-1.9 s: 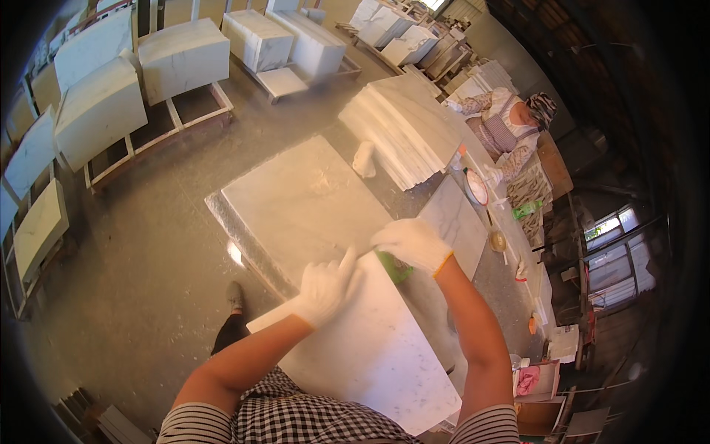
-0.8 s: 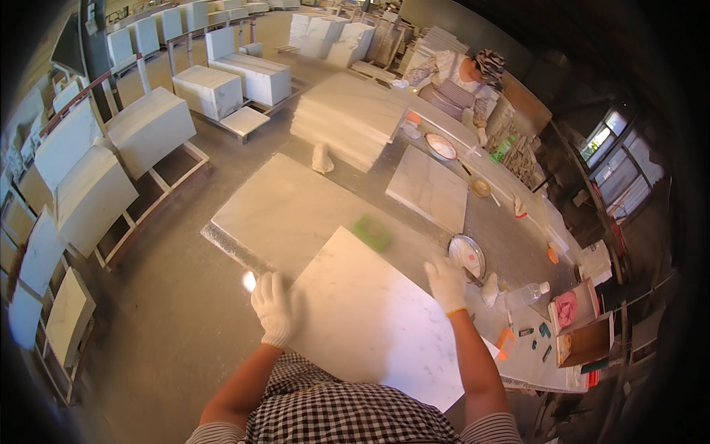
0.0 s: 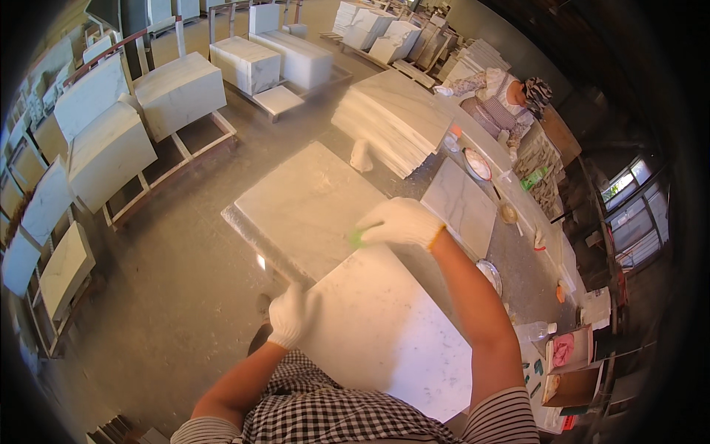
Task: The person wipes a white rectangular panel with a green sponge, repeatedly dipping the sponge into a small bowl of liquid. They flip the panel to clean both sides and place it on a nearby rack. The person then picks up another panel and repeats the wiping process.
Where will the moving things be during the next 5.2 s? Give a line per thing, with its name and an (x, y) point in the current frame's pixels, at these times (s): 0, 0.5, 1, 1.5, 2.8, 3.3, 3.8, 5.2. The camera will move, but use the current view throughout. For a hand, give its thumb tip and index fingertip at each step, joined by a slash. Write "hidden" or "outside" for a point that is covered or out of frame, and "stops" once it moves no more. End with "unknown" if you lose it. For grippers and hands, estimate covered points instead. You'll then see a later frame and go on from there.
green sponge block: (361, 236) (335, 251) (341, 237) (396, 220) (400, 250) (396, 241) (417, 273) (442, 275)
left hand: (312, 294)/(301, 297) (311, 296)/(301, 294) (312, 295)/(302, 292) (311, 296)/(302, 292) (313, 297)/(302, 295) (311, 295)/(300, 292) (312, 293)/(299, 290) (256, 303)/(263, 312)
right hand: (369, 234)/(366, 223) (335, 249)/(334, 245) (337, 254)/(335, 248) (400, 230)/(405, 208) (400, 261)/(404, 239) (397, 245)/(396, 231) (417, 276)/(414, 268) (447, 408)/(462, 405)

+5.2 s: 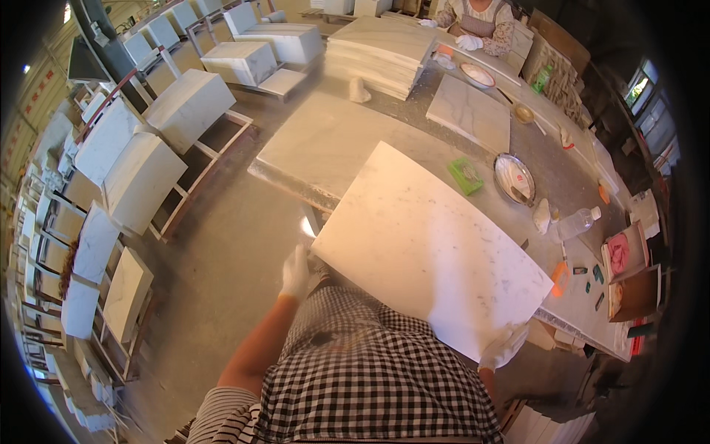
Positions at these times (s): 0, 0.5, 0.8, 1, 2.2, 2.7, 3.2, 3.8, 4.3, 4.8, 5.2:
white marble tile: (422, 250) (431, 241) (436, 244) (439, 242) (429, 246) (426, 253) (428, 259) (445, 142) (422, 166) (418, 250) (422, 249)
left hand: (299, 247)/(309, 257) (335, 248)/(346, 251) (344, 249)/(351, 250) (344, 247)/(354, 250) (360, 265)/(373, 273) (367, 284)/(370, 295) (364, 277)/(367, 293) (340, 180)/(353, 180) (314, 124)/(322, 126) (415, 220)/(395, 214) (431, 217)/(408, 211)
right hand: (511, 327)/(525, 322) (513, 317)/(510, 319) (515, 291)/(514, 293) (516, 282)/(516, 285) (526, 270)/(534, 264) (457, 207)/(463, 208) (442, 196)/(454, 199) (547, 195)/(540, 214) (469, 254)/(455, 264) (411, 298)/(403, 300) (409, 307)/(415, 309)

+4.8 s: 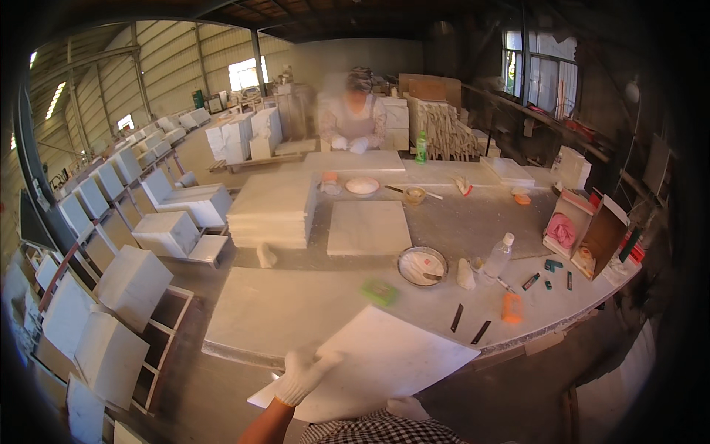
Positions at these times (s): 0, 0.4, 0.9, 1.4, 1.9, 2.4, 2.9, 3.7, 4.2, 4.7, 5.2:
white marble tile: (366, 366) (371, 363) (372, 351) (372, 353) (377, 349) (382, 343) stops
flat metal scraper blade: (433, 276) (433, 276) (433, 276) (433, 276) (433, 276) (429, 277) (418, 275) (422, 270) (414, 276) (416, 277) (426, 276)
left hand: (340, 354)/(326, 354) (354, 344)/(338, 345) (359, 333)/(339, 338) (362, 327)/(343, 333) (390, 305)/(376, 290) (391, 293)/(382, 284) (395, 291)/(390, 289) (397, 289)/(396, 285) stops
right hand: (388, 400)/(382, 405) (391, 407)/(398, 406) (431, 382)/(429, 382) (428, 318)/(436, 301) (436, 291)/(436, 287) (428, 276)/(432, 280) (421, 273)/(424, 269) (432, 271)/(432, 278) (432, 280)/(432, 289) (432, 282)/(428, 278) (430, 276)/(429, 279)

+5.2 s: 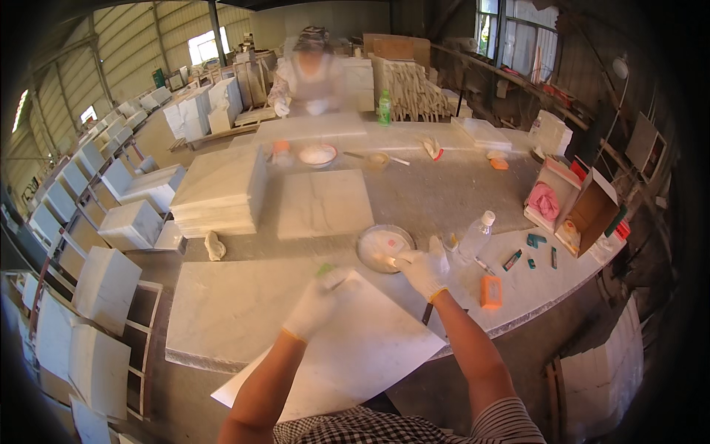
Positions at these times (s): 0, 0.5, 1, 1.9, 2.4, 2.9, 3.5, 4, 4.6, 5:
small white glue bottle with red label: (389, 242) (389, 242) (396, 245) (391, 267) (389, 266) (388, 266) (387, 264) (387, 265) (387, 264) (390, 259)
right hand: (396, 260)/(395, 262) (392, 245)/(399, 237) (388, 247)/(399, 241) (398, 262)/(400, 256) (396, 263)/(398, 255) (395, 262)/(398, 257) (395, 259)/(400, 253) (395, 262)/(398, 255) (389, 261)/(398, 257) (398, 254)/(398, 248)

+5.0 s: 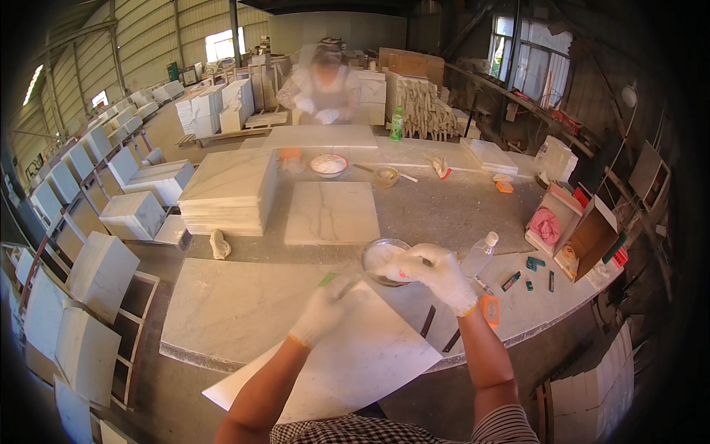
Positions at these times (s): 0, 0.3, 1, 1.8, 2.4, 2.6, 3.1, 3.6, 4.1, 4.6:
small white glue bottle with red label: (397, 271) (398, 245) (393, 247) (393, 247) (393, 247) (393, 247) (393, 247) (393, 247) (391, 244) (396, 258)
right hand: (404, 267)/(404, 262) (400, 250)/(400, 249) (390, 255)/(400, 260) (395, 264)/(395, 267) (405, 273)/(408, 286) (402, 282)/(405, 295) (400, 287)/(397, 287) (396, 274)/(400, 275) (384, 260)/(390, 236) (392, 266)/(395, 254)

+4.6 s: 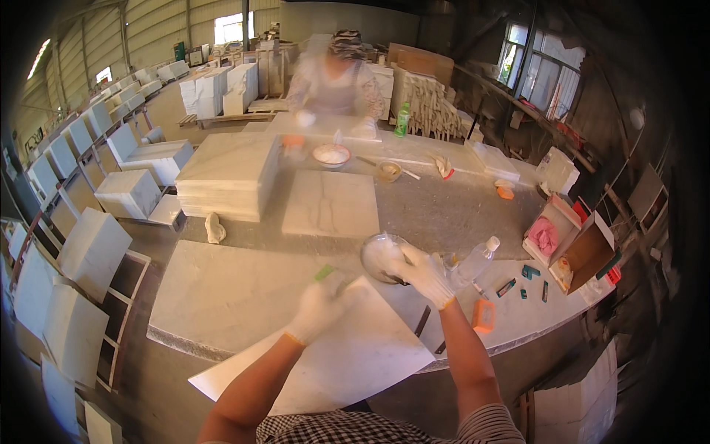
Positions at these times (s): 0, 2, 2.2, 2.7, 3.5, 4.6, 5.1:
white marble tile: (331, 351) (331, 352) (331, 351) (332, 351) (328, 351) (322, 360) (315, 360)
flat metal scraper blade: (392, 277) (392, 277) (392, 277) (392, 277) (392, 277) (383, 269) (349, 278)
small white glue bottle with red label: (397, 255) (396, 277) (396, 276) (397, 277) (391, 242) stops
left hand: (362, 292)/(351, 283) (362, 289)/(353, 281) (361, 289)/(352, 282) (360, 289)/(354, 280) (362, 299)/(350, 280) (348, 313)/(319, 306) (351, 314)/(324, 318)
right hand: (392, 263)/(395, 250) (403, 273)/(406, 271) (403, 273)/(407, 272) (403, 272)/(406, 271) (385, 241)/(390, 244) (398, 267)/(400, 265) (376, 263)/(383, 270)

